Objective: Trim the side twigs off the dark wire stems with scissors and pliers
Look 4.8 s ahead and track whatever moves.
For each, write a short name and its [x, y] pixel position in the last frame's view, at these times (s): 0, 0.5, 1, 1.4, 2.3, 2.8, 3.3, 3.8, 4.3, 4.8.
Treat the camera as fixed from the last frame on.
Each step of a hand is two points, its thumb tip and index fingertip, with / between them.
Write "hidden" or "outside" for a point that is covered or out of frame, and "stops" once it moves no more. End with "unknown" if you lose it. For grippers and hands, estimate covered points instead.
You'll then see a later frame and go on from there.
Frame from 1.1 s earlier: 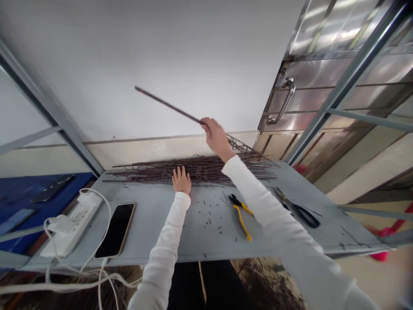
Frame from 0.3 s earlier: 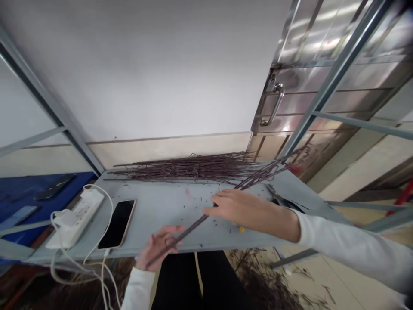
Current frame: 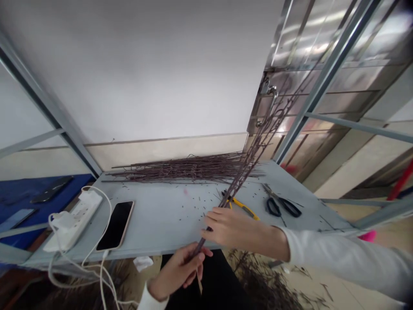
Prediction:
dark branched wire stem: [232, 189] [216, 214] [212, 215] [206, 214] [205, 210] [215, 192] [206, 177] [200, 179] [200, 189] [198, 199]
left hand: [203, 254]/[210, 256] [191, 259]/[198, 272] [189, 263]/[190, 257] [191, 238]/[193, 246] [182, 234]/[185, 236] [199, 242]/[199, 235] [194, 232]/[201, 240] [192, 235]/[198, 246] [185, 227]/[186, 237] [185, 241]/[187, 250]
right hand: [210, 231]/[210, 234] [231, 203]/[240, 193] [216, 210]/[209, 210] [207, 214]/[201, 213] [206, 214]/[201, 209] [226, 171]/[224, 167] [218, 189]/[222, 174] [201, 202]/[198, 196] [192, 222]/[193, 216] [205, 203]/[204, 201]

